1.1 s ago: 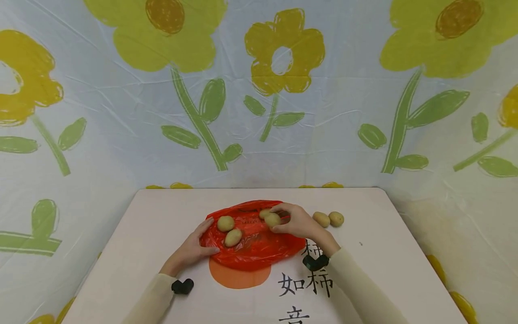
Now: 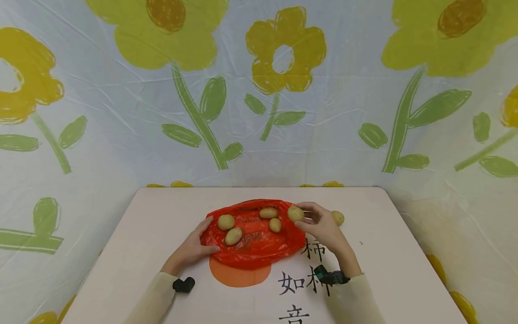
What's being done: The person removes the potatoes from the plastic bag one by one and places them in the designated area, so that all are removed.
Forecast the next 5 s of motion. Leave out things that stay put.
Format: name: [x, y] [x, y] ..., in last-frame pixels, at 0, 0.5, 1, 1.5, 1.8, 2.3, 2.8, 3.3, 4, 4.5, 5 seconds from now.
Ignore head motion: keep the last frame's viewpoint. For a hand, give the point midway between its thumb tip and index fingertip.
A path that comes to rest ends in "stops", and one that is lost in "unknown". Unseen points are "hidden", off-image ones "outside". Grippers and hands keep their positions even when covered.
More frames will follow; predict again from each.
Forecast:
small yellow potato: [295, 213] [321, 219] [343, 219] [359, 217] [355, 217] [352, 219] stops
right hand: [298, 216] [323, 220] [346, 219] [362, 218] [358, 217] [355, 219] stops

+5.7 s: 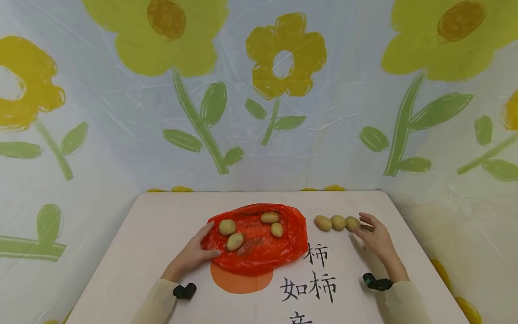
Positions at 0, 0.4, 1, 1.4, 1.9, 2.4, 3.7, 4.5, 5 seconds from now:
right hand: [358, 223] [358, 219] [348, 212] [329, 209] [309, 206] [289, 204] [243, 225] [236, 240] [235, 241]

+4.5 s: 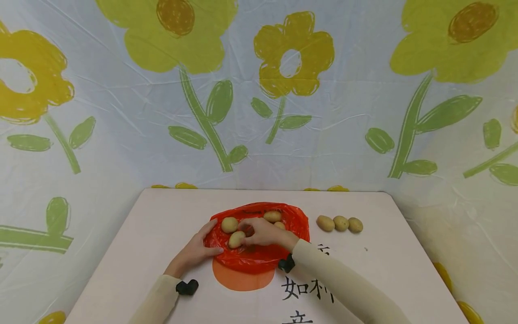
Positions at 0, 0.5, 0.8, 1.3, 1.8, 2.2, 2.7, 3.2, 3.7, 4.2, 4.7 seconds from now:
oval yellow potato: [236, 239] [236, 239] [236, 241] [237, 239] [243, 234] [253, 224] [264, 222] [274, 219] [292, 221] [305, 224] [316, 229]
right hand: [239, 238] [238, 239] [237, 241] [237, 240] [244, 234] [255, 227] [267, 224] [277, 222] [296, 224] [310, 226] [321, 229]

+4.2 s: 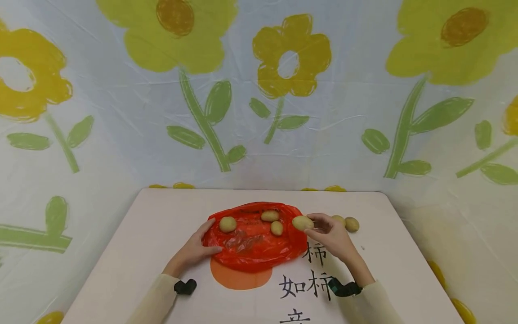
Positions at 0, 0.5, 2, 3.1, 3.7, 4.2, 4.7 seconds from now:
oval yellow potato: [303, 223] [313, 227] [325, 236] stops
right hand: [307, 225] [318, 228] [330, 237] [330, 236] [332, 235] [330, 225] [310, 211]

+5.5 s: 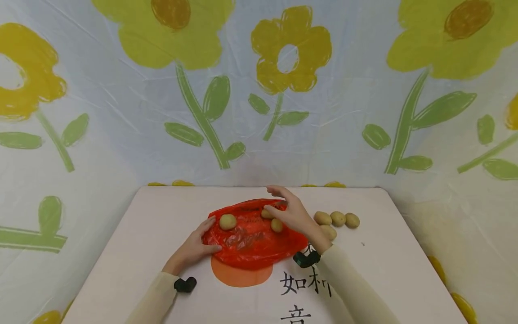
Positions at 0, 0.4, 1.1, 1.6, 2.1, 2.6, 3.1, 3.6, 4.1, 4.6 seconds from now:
right hand: [267, 197] [255, 199] [244, 207] [237, 217] [232, 217] [229, 218] [229, 221] stops

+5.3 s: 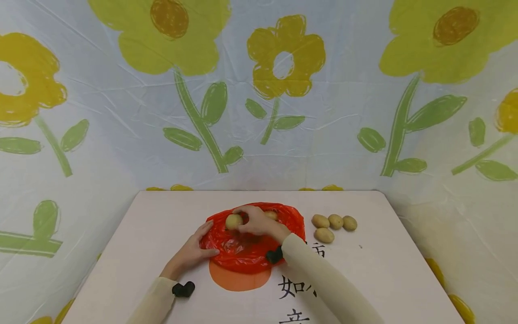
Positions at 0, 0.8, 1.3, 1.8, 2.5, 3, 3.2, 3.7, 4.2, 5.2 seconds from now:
round yellow potato: [234, 221] [245, 212] [252, 212] [262, 213] [279, 220] [300, 221] [310, 224] [320, 229] [326, 229] [338, 233]
right hand: [235, 222] [246, 213] [254, 212] [263, 215] [281, 222] [304, 224] [314, 227] [322, 230] [329, 231] [343, 232]

